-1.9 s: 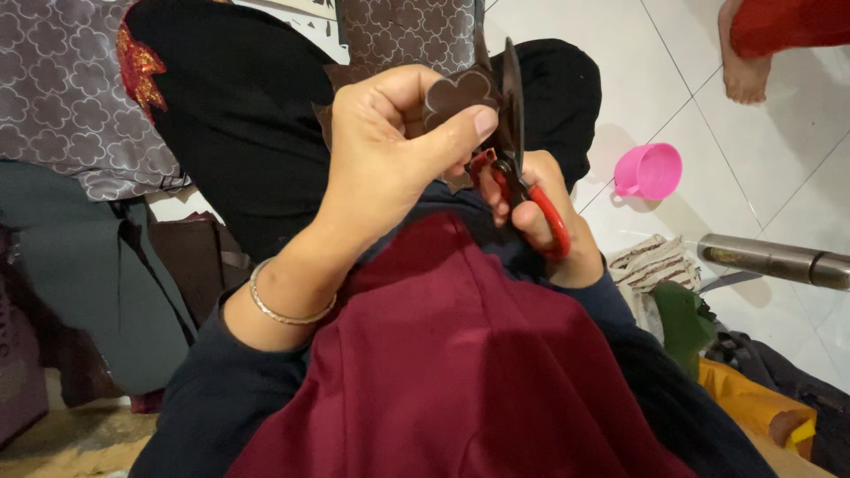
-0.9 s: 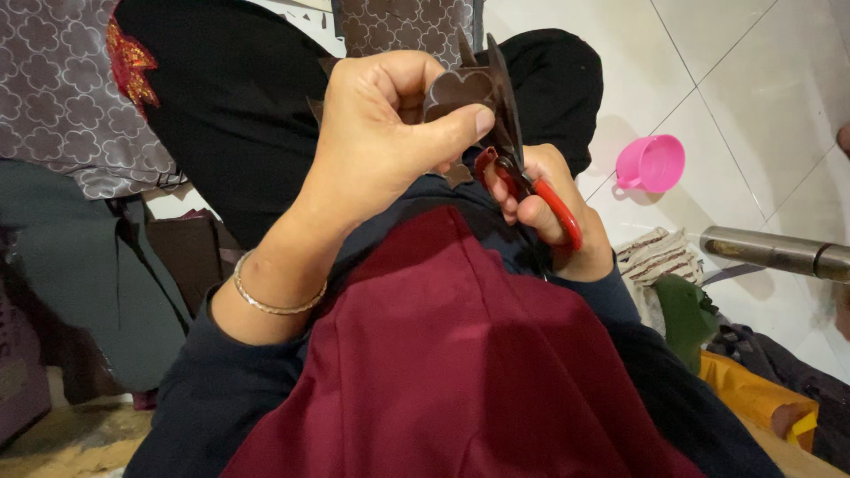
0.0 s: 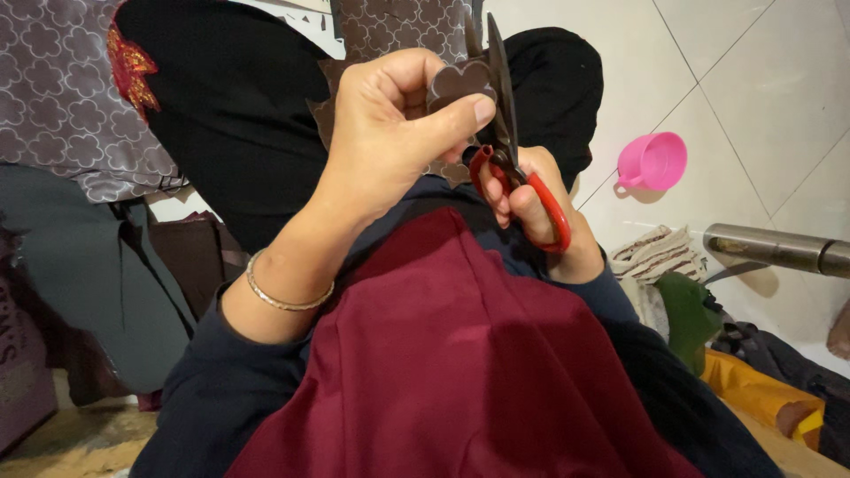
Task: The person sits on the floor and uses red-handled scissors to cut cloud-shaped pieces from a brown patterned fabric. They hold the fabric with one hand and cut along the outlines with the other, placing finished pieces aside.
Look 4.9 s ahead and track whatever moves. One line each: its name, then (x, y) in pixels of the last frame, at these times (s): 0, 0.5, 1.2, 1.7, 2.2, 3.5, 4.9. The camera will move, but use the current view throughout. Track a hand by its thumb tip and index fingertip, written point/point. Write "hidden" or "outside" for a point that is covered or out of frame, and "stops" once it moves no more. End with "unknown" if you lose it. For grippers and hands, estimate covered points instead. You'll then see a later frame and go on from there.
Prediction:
red-handled scissors: (509, 159) (505, 155) (502, 154) (510, 156) (518, 170) (547, 134) (435, 256)
brown flower-shaped fabric cutout: (461, 88) (462, 85) (461, 84) (473, 99) (469, 114) (477, 161) (357, 263)
left hand: (483, 102)/(462, 114) (484, 98)/(464, 110) (482, 93)/(463, 109) (493, 107)/(465, 123) (491, 125)/(460, 140) (450, 138)/(463, 157) (328, 267)/(322, 261)
right hand: (531, 200)/(500, 199) (527, 193)/(496, 196) (520, 192)/(484, 189) (532, 198)/(479, 180) (547, 215)/(498, 203) (500, 154)/(495, 161) (380, 259)/(385, 255)

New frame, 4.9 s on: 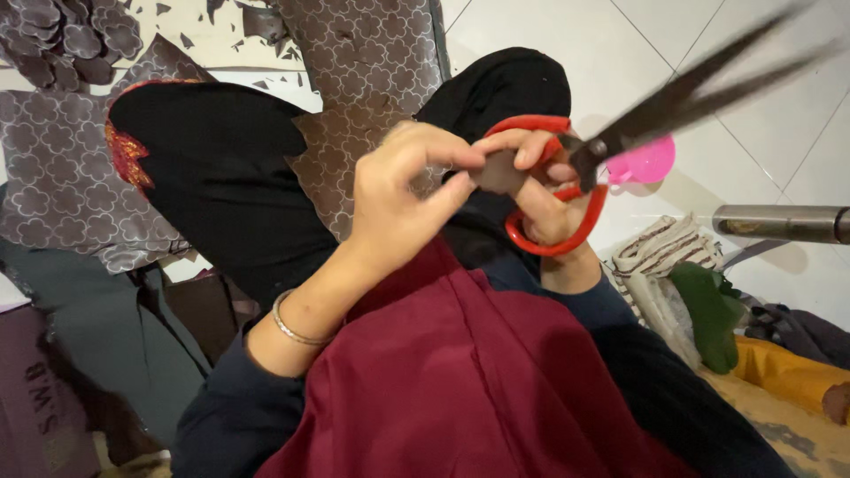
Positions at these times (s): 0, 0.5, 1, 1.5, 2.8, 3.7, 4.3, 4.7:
red-handled scissors: (591, 153) (457, 211) (401, 198) (379, 223) outside outside outside outside
brown flower-shaped fabric cutout: (498, 173) (384, 233) outside hidden hidden hidden hidden hidden
brown patterned fabric sheet: (345, 157) (345, 157) (345, 157) (345, 157) outside outside outside outside
left hand: (469, 176)/(470, 160) (357, 242)/(368, 240) outside outside outside outside outside outside
right hand: (511, 177)/(526, 164) (404, 236)/(403, 216) (389, 201)/(378, 200) (361, 220)/(358, 223) outside outside outside outside

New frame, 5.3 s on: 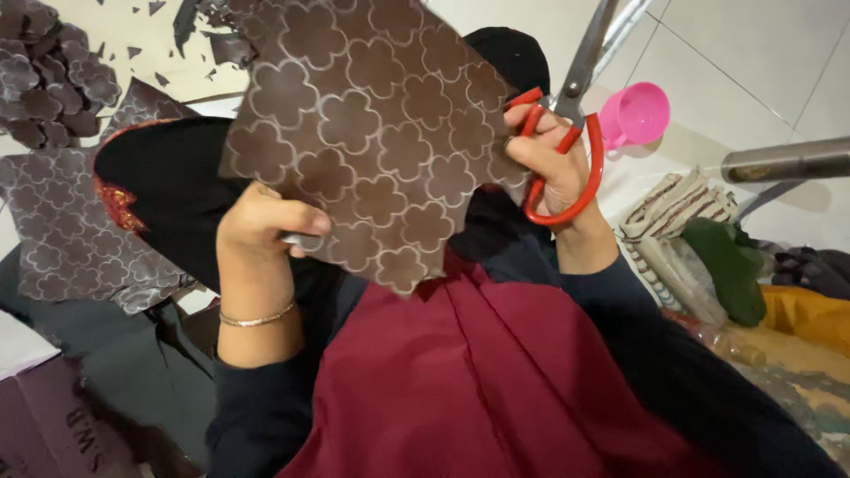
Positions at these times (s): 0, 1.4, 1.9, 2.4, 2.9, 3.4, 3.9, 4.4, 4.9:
red-handled scissors: (568, 106) (604, 111) (590, 138) (584, 139) (579, 146) (573, 150) (573, 148) (617, 149) (608, 158)
brown patterned fabric sheet: (372, 133) (485, 54) (470, 46) (464, 35) (469, 45) (469, 50) (465, 43) (482, 47) (467, 46)
left hand: (307, 203)/(317, 188) (497, 108)/(492, 78) (491, 112)/(486, 85) (494, 107)/(489, 84) (487, 105)/(484, 73) (489, 107)/(482, 75) (492, 105)/(485, 80) (529, 112)/(521, 105) (535, 107)/(528, 97)
right hand: (519, 145)/(510, 121) (557, 152)/(561, 134) (566, 170)/(568, 153) (569, 173)/(571, 156) (564, 185)/(567, 158) (558, 192)/(564, 162) (558, 191)/(567, 163) (596, 185)/(593, 159) (600, 206)/(596, 175)

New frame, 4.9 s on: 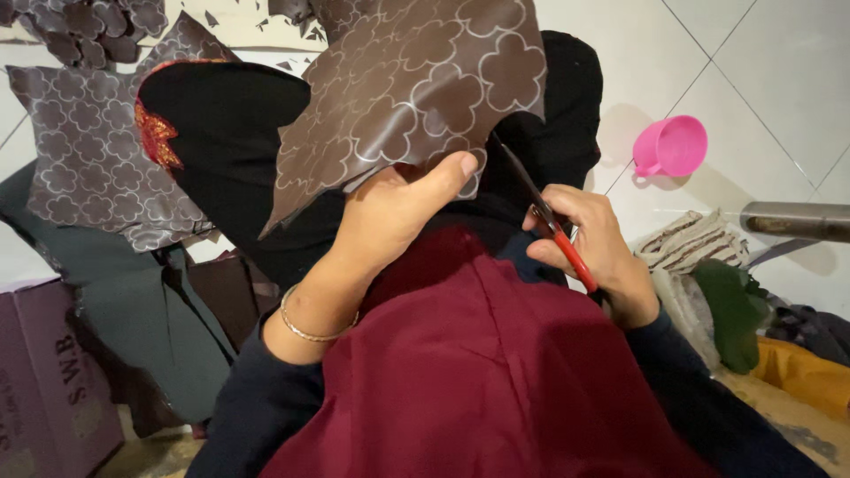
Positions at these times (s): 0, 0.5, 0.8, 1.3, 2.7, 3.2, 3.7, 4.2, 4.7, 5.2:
red-handled scissors: (545, 212) (541, 219) (536, 218) (528, 215) (535, 217) (538, 217) (540, 220) (536, 221) (539, 219) (506, 198)
brown patterned fabric sheet: (412, 93) (397, 108) (386, 106) (374, 104) (384, 122) (387, 113) (392, 115) (399, 110) (409, 111) (411, 85)
left hand: (465, 163)/(464, 150) (457, 180)/(459, 180) (443, 180)/(443, 150) (433, 181)/(433, 153) (441, 204)/(438, 162) (440, 205)/(439, 172) (436, 210)/(439, 188) (431, 217)/(426, 201) (424, 223)/(418, 218) (404, 118)/(409, 105)
right hand: (525, 258)/(536, 224) (524, 266)/(545, 227) (522, 266)/(552, 229) (516, 267)/(549, 228) (529, 267)/(548, 224) (535, 269)/(553, 233) (537, 268)/(563, 233) (549, 269)/(559, 236) (564, 264)/(567, 239) (512, 218)/(513, 235)

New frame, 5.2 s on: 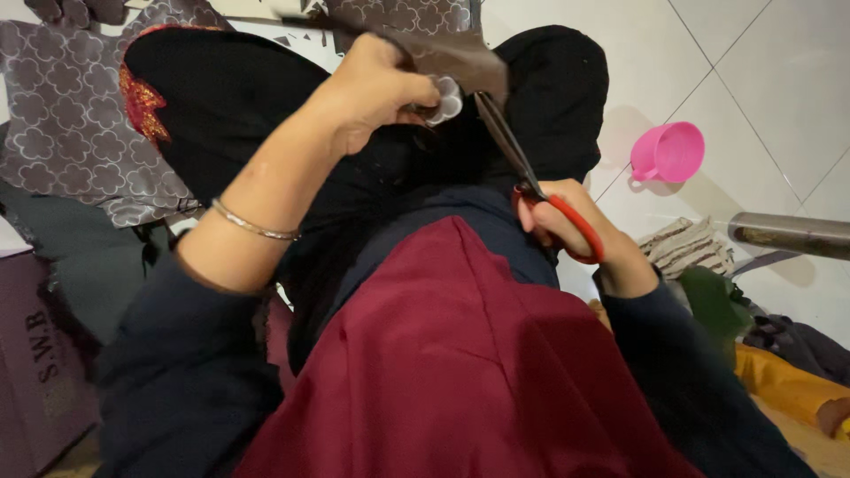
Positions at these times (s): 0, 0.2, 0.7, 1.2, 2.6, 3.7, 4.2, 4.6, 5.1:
red-handled scissors: (531, 189) (534, 190) (537, 201) (536, 216) (534, 227) (539, 237) (553, 235) (562, 231) (562, 220)
brown patterned fabric sheet: (445, 60) (409, 84) (476, 95) (503, 113) (535, 131) (552, 147) (569, 144) (565, 151) (556, 141)
left hand: (434, 96)/(439, 82) (412, 97)/(402, 88) (422, 115)/(435, 59) (430, 135)/(460, 69) (469, 175)/(505, 79) (477, 208)/(542, 85) (479, 207)/(563, 96) (481, 200)/(568, 101) (477, 192)/(578, 94)
right hand: (537, 210)/(535, 228) (536, 203)/(532, 229) (525, 226)/(535, 235) (527, 246)/(535, 249) (557, 264)/(537, 267) (563, 279)/(527, 256) (568, 273)/(526, 226) (580, 267)/(524, 198) (583, 258)/(575, 246)

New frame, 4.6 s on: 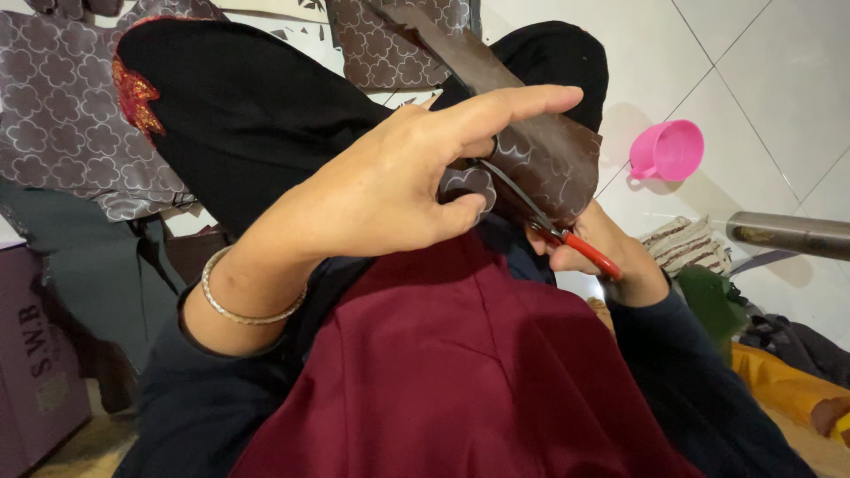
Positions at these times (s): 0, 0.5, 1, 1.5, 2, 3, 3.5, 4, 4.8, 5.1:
red-handled scissors: (550, 230) (551, 219) (549, 214) (546, 212) (540, 210) (586, 129) (610, 66) (550, 129) (513, 170) (513, 172)
brown patterned fabric sheet: (531, 146) (524, 136) (529, 131) (526, 130) (508, 128) (385, 87) stops
brown flower-shaped fabric cutout: hidden hidden hidden hidden hidden (492, 108) (519, 121) (473, 83) (480, 112) (476, 115)
left hand: (463, 197)/(548, 96) (460, 189)/(560, 89) (458, 184)/(568, 97) (451, 176)/(554, 98) (448, 173)/(544, 87) (493, 102)/(493, 58) (510, 138)/(515, 100) (475, 101)/(463, 83) (491, 113)/(477, 99) (489, 111)/(478, 116)
right hand: (566, 266)/(513, 195) (569, 257)/(564, 244) (565, 254)/(564, 249) (565, 244)/(571, 243) (553, 237)/(559, 244) (538, 171)/(536, 160) (542, 106)/(540, 101) (547, 187)/(505, 137) (532, 228)/(473, 174) (540, 224)/(484, 182)

